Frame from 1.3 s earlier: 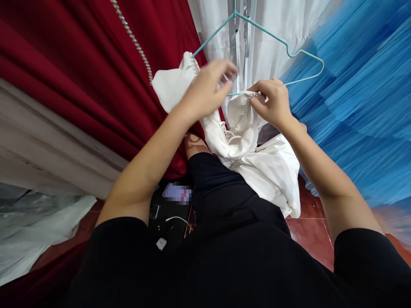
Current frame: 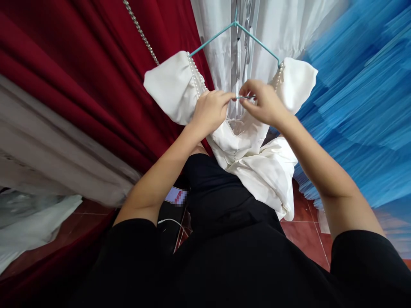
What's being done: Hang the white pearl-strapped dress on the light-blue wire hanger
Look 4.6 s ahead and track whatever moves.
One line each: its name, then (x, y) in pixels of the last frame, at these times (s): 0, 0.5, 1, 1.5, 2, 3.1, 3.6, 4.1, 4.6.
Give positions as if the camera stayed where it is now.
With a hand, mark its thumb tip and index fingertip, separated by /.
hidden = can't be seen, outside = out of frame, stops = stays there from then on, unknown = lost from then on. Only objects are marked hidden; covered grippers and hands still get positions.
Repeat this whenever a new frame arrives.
white pearl-strapped dress: (243, 152) (243, 151) (241, 154) (248, 156) (249, 156) (240, 162) (236, 157) (240, 160) (245, 149)
light-blue wire hanger: (235, 62) (240, 62) (238, 61) (234, 58) (232, 60) (243, 62) (242, 60) (241, 61) (233, 60)
left hand: (227, 103)/(238, 101) (190, 73)/(197, 54) (176, 113)/(176, 104) (224, 109)/(233, 99) (219, 101)/(226, 99) (190, 113)/(191, 107) (159, 70)/(160, 65) (224, 94)/(237, 91) (220, 103)/(234, 100)
right hand: (244, 97)/(243, 96) (244, 98)/(245, 100) (244, 97)/(244, 98) (240, 98)/(238, 99) (303, 63)/(289, 59) (260, 103)/(250, 95) (259, 104)/(246, 95) (257, 103)/(246, 95) (327, 66)/(322, 57)

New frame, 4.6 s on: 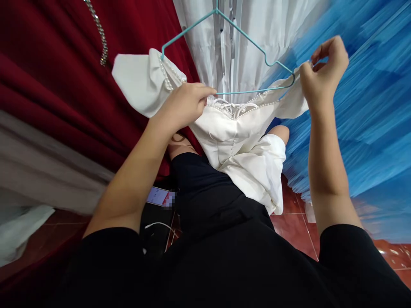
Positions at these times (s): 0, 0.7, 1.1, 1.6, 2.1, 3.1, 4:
white pearl-strapped dress: (234, 147) (230, 155) (227, 146) (235, 156) (240, 159) (239, 158) (225, 154)
light-blue wire hanger: (217, 53) (224, 55) (225, 54) (223, 54) (225, 56) (225, 55) (229, 56)
left hand: (206, 99)/(221, 96) (207, 97)/(217, 83) (140, 63)/(144, 42) (179, 125)/(182, 125) (208, 106)/(215, 95) (209, 100)/(218, 97) (138, 52)/(141, 40)
right hand: (312, 64)/(307, 54) (235, 94)/(230, 94) (235, 94)/(230, 95) (231, 92)/(229, 94) (262, 83)/(259, 58) (244, 106)/(239, 96) (240, 102)/(237, 93)

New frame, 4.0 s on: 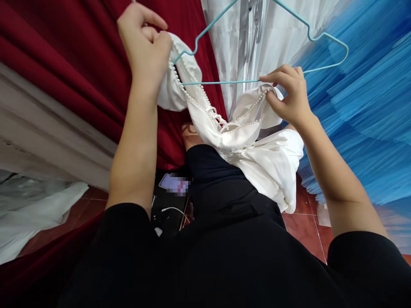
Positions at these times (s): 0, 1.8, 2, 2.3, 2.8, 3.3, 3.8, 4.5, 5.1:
white pearl-strapped dress: (241, 147) (250, 144) (249, 145) (248, 147) (245, 142) (253, 151) (256, 151) (253, 149) (250, 154)
light-blue wire hanger: (254, 38) (246, 38) (245, 37) (245, 36) (247, 37) (241, 36) (243, 38) (226, 46) (256, 38)
left hand: (161, 40)/(164, 27) (230, 87)/(242, 88) (227, 89)/(240, 87) (228, 84)/(237, 85) (157, 35)/(172, 32) (205, 112)/(215, 113) (234, 92)/(243, 85) (223, 91)/(235, 85) (217, 106)/(217, 97)
right hand: (262, 92)/(259, 82) (343, 41)/outside unknown

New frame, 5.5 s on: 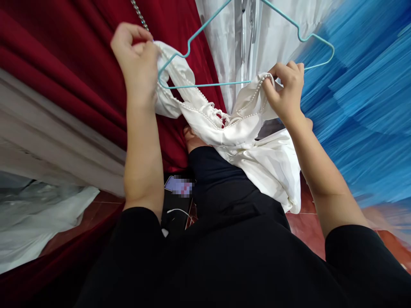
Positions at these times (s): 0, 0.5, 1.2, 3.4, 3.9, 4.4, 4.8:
white pearl-strapped dress: (243, 144) (244, 148) hidden (256, 150) (257, 147) (257, 148) (255, 153)
light-blue wire hanger: (245, 38) (247, 41) (243, 40) (246, 40) (239, 40) (237, 41) (246, 39)

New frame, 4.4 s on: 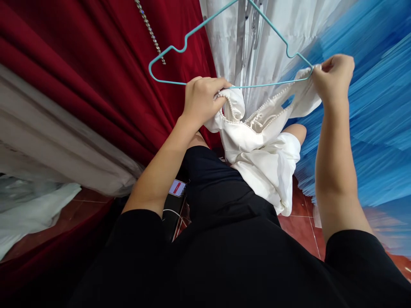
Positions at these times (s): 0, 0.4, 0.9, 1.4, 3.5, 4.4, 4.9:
white pearl-strapped dress: (254, 150) (251, 155) (252, 155) (239, 149) (240, 147) (245, 141) (240, 147)
light-blue wire hanger: (240, 43) (249, 43) (251, 43) (252, 44) (240, 49) (250, 51) (241, 48)
left hand: (221, 98)/(230, 89) (223, 98)/(235, 88) (228, 114)/(237, 93) (164, 69)/(154, 66) (226, 84)/(242, 85) (193, 59)/(197, 58) (187, 106)/(192, 104)

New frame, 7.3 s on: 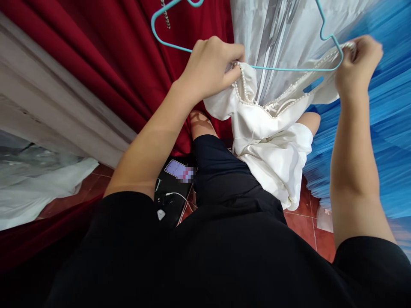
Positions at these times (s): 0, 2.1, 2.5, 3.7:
white pearl-strapped dress: (263, 137) (254, 148) (255, 142) (260, 137)
light-blue wire hanger: (250, 21) (286, 20) (280, 21) (280, 18)
left hand: (237, 70)/(246, 68) (230, 39)/(247, 17) (234, 70)/(261, 67) (247, 77)/(263, 73)
right hand: (345, 52)/(336, 52) (281, 78)/(270, 73) (331, 69)/(336, 55) (368, 17)/outside

